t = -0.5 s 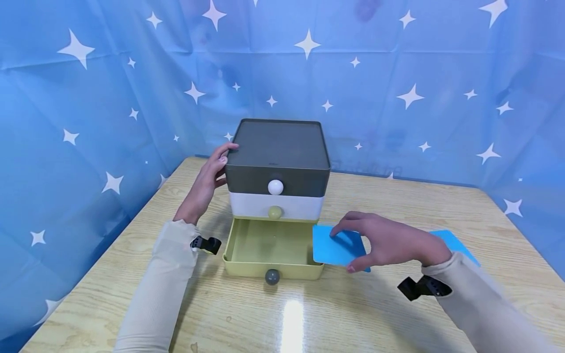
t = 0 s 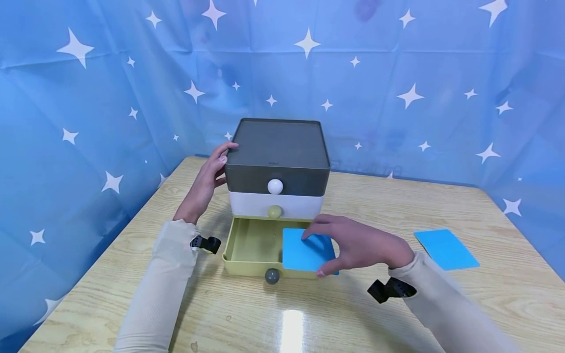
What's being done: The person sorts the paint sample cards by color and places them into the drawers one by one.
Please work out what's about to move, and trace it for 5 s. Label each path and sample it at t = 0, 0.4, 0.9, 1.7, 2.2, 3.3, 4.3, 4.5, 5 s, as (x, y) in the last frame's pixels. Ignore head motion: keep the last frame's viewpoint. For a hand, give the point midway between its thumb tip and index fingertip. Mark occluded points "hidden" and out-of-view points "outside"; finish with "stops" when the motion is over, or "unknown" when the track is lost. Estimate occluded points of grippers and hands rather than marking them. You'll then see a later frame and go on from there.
blue paint sample card: (309, 250) (295, 249) (290, 243) (281, 241) stops
blue paint sample card: (447, 249) (447, 249) (447, 249) (447, 249) (447, 249) (447, 249) (436, 247) (428, 243) (405, 236)
right hand: (317, 259) (304, 256) (299, 252) (312, 244) (348, 232) (444, 240) (435, 241) (428, 239) (405, 233)

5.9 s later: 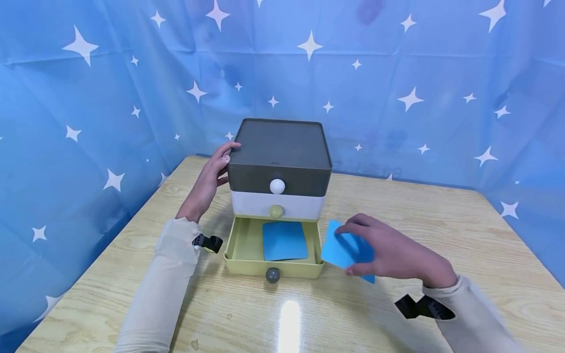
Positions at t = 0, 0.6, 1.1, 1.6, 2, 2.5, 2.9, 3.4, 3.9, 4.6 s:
blue paint sample card: (350, 251) (329, 253) (306, 251) (289, 246) (287, 245) (284, 241) (284, 240) (284, 240) (284, 240) (284, 229)
yellow-green drawer with gray knob: (274, 250) (274, 250) (274, 250) (274, 250) (274, 250) (274, 250) (274, 250) (274, 250) (273, 250) (274, 237)
right hand: (348, 254) (329, 261) (307, 258) (292, 254) (289, 251) (291, 250) (286, 254) (274, 285) (287, 276) (284, 256)

